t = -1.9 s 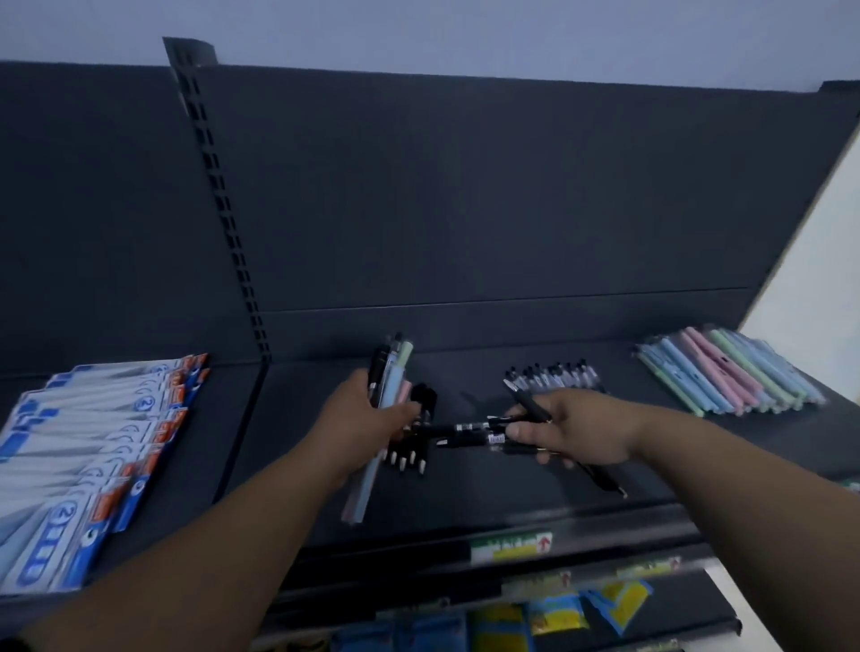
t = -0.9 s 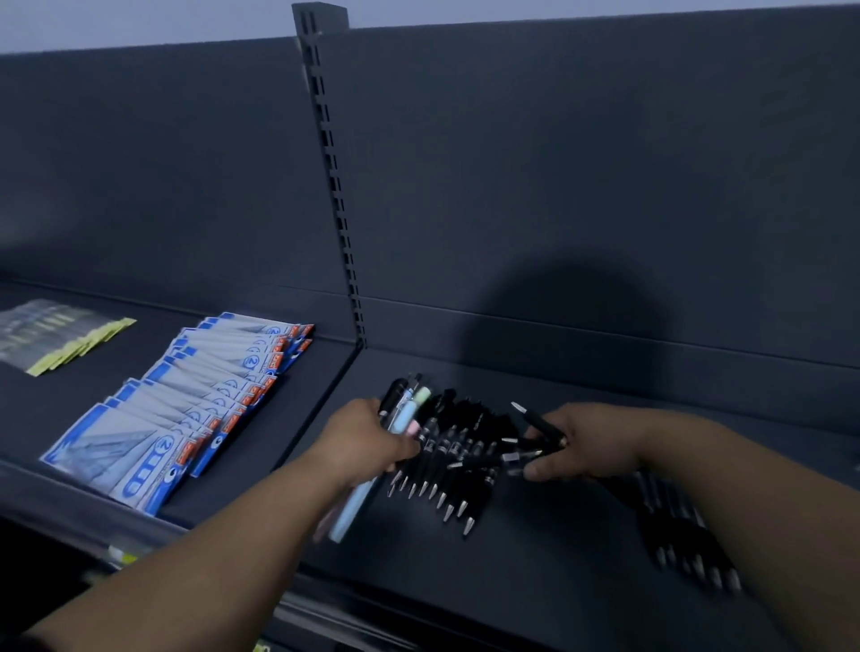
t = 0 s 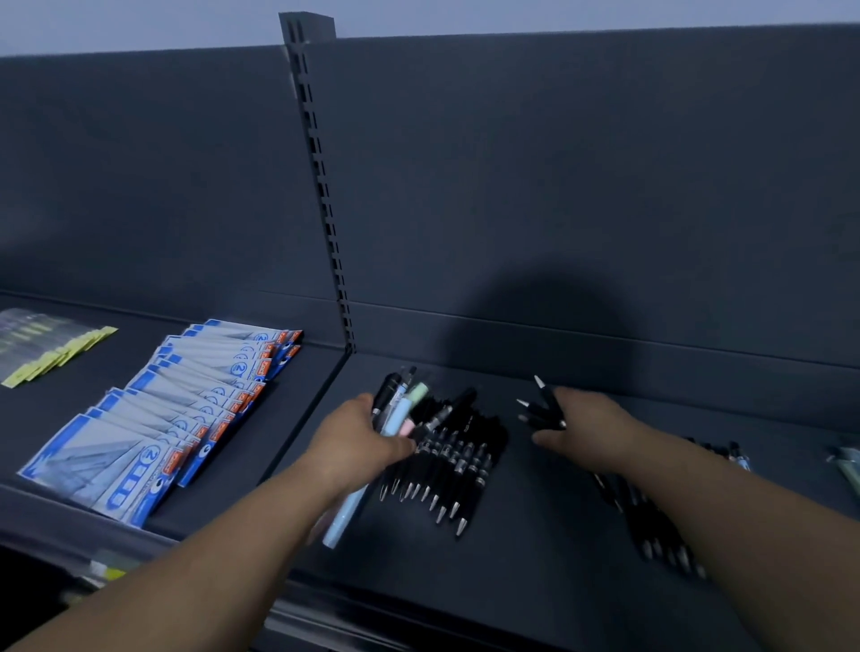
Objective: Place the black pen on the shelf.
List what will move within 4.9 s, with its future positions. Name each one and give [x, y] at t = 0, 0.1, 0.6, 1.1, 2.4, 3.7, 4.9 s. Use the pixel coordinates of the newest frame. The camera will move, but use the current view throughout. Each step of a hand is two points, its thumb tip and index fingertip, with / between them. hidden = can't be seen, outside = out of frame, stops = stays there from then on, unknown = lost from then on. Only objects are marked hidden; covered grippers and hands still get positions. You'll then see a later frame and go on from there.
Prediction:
bunch of black pens: [558, 423] [556, 432] [556, 457] [531, 463] [491, 475] hidden hidden
bunch of pastel and black pens: [384, 437] [394, 443] [414, 441] [436, 438] [386, 406] [628, 463] [721, 481]
left hand: [417, 437]/[393, 422] [425, 435]/[398, 428] [451, 430]/[421, 419] [474, 418]/[456, 406] [415, 382]/[392, 381] [646, 419]/[628, 416] [779, 453]/[758, 462]
right hand: [530, 440]/[540, 414] [519, 428]/[534, 433] [512, 420]/[505, 433] [488, 424]/[479, 438] [514, 454]/[513, 445] [708, 450]/[715, 481] [833, 544]/[835, 555]

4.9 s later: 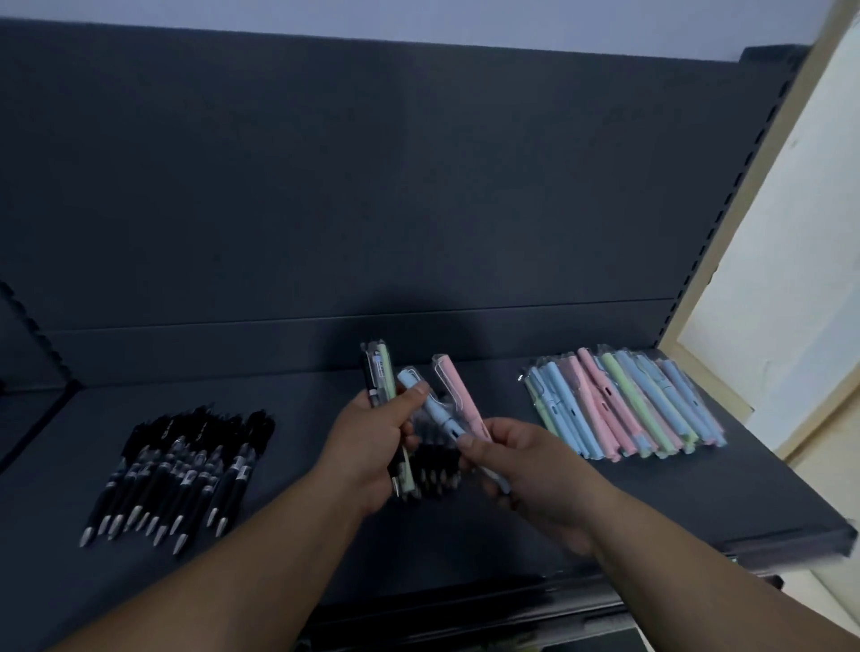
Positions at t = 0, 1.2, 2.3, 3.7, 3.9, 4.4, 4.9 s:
bunch of pastel and black pens: [390, 417] [587, 415] [608, 419] hidden hidden hidden hidden
pink and blue pens: [457, 414] [640, 386] [684, 421] hidden hidden hidden hidden
pastel green pen: [392, 410] [593, 414] [641, 410] [571, 424] hidden hidden hidden
black pen: hidden [575, 418] [603, 420] [498, 426] [432, 435] [296, 433] [238, 449]
clear pen with black grip: hidden hidden hidden [578, 416] [557, 425] [423, 428] hidden
left hand: [427, 381]/[413, 393] [608, 389]/[597, 387] [637, 389]/[632, 391] [514, 404]/[517, 401] [448, 416]/[430, 398] [296, 446]/[302, 417] [226, 479]/[249, 436]
right hand: [454, 439]/[456, 448] [636, 368]/[632, 356] [637, 354]/[638, 374] [569, 362]/[572, 383] [541, 374]/[539, 392] [400, 409]/[408, 382] [354, 427]/[364, 397]

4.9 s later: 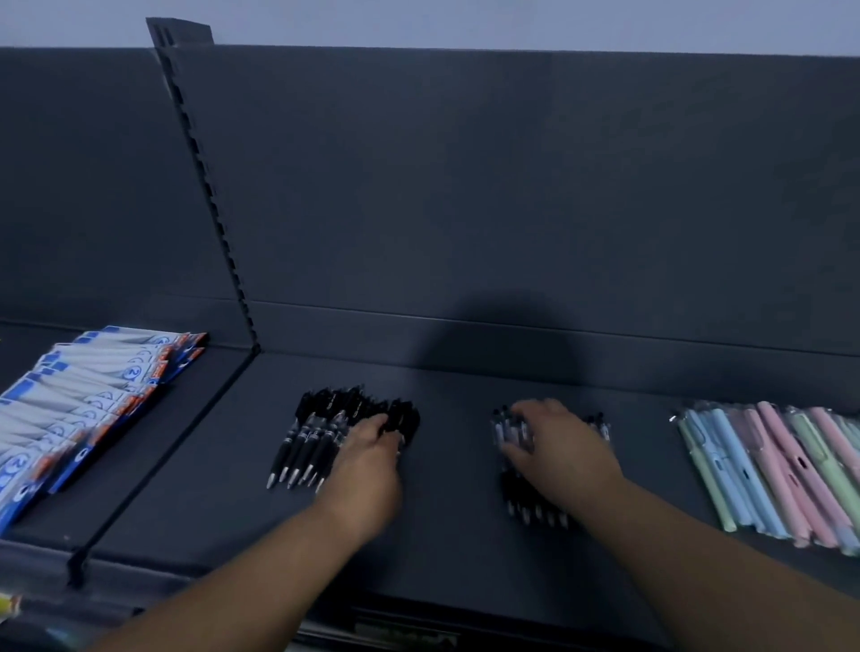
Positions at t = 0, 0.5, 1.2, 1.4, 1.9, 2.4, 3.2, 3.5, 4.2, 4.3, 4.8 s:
left hand: [379, 459]/[397, 423] [388, 454]/[383, 417] outside outside unknown
right hand: [500, 437]/[509, 408] [489, 433]/[490, 413] outside outside outside outside outside outside outside outside outside

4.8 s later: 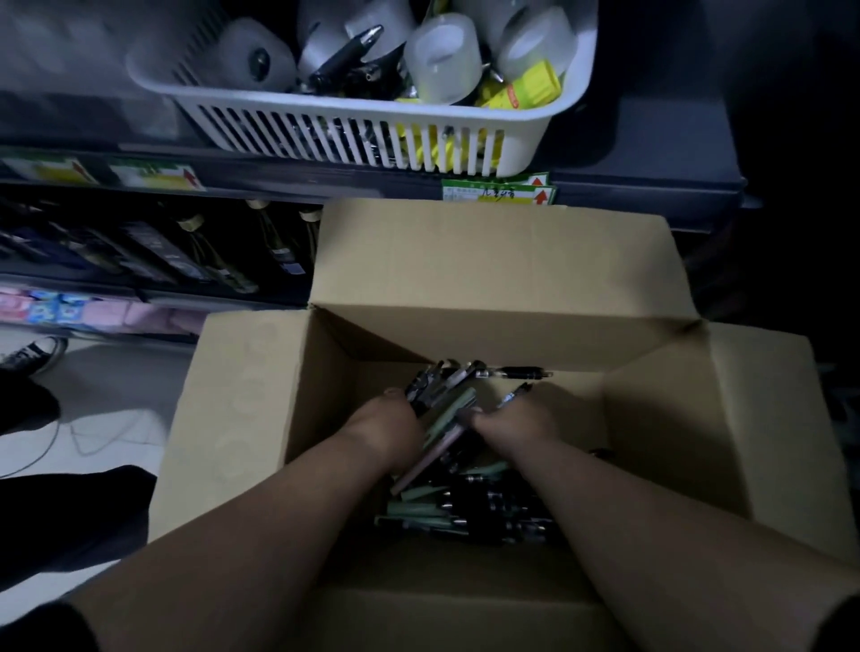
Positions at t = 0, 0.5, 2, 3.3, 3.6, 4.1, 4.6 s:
bunch of black and clear pens: [430, 410] [439, 414] [463, 409] hidden hidden hidden hidden
bunch of clear gel pens: [504, 407] [498, 398] [566, 438] hidden hidden hidden hidden
left hand: [414, 411]/[395, 399] [436, 424]/[412, 408] [467, 430]/[478, 428] unknown
right hand: [459, 407]/[493, 421] [467, 414]/[524, 393] [536, 402]/[523, 420] unknown

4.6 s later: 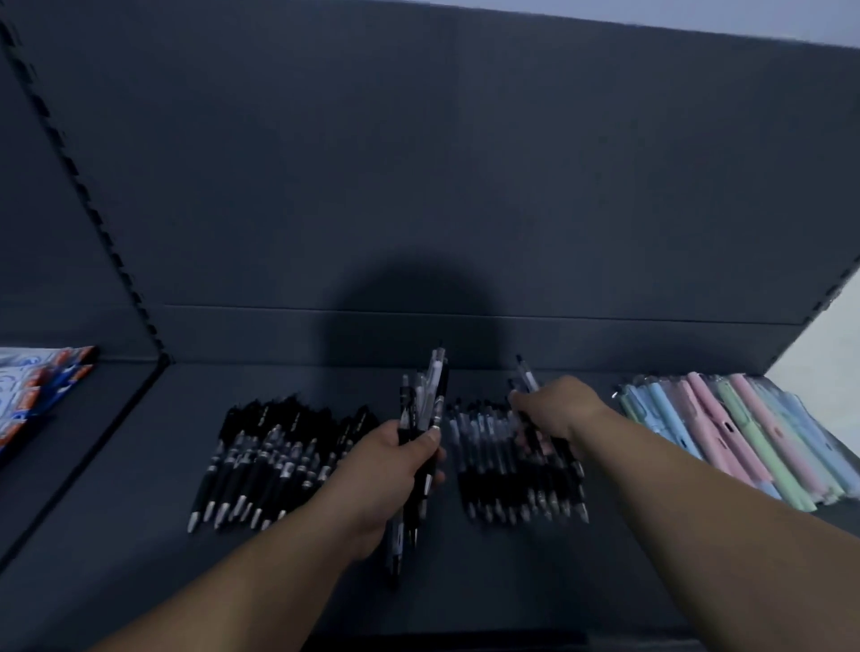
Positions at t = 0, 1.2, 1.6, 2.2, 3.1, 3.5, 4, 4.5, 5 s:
bunch of black and clear pens: [419, 450] [456, 457] [468, 458] [491, 468] [477, 483] [435, 476] [400, 377] [465, 418] [437, 437]
bunch of clear gel pens: [544, 419] [566, 417] [526, 458] stops
black pen: hidden hidden hidden hidden [511, 430] [529, 427] [518, 438] [563, 398] [538, 428]
left hand: [435, 424]/[437, 440] [475, 425]/[475, 437] [490, 425]/[486, 436] [527, 450]/[526, 456] [506, 436]/[512, 438] [453, 413]/[463, 421] [377, 340]/[396, 330] [497, 405]/[501, 412] [461, 451]/[449, 460]
right hand: [513, 391]/[521, 426] [538, 375]/[543, 398] [532, 408]/[533, 414] [508, 387]/[511, 411] [486, 405]/[487, 422] [509, 402]/[523, 420] [476, 395]/[472, 430] [530, 356]/[541, 382] [505, 402]/[510, 415]

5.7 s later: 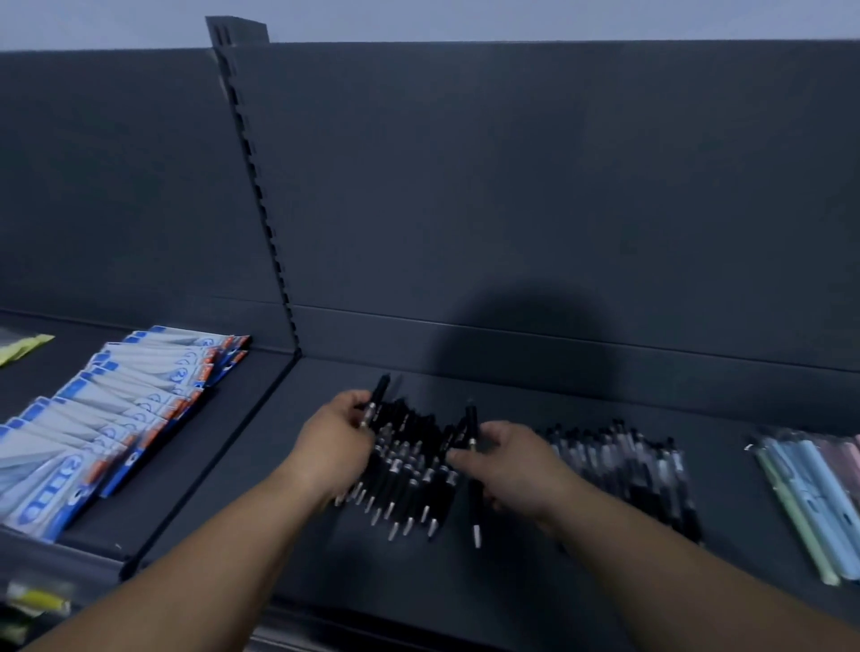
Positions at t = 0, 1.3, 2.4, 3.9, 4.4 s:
black pen: [474, 473] [395, 456] hidden hidden hidden
left hand: [365, 425]/[375, 393] [329, 465]/[334, 420] unknown
right hand: [445, 449]/[454, 442] [356, 507]/[409, 408] outside outside outside

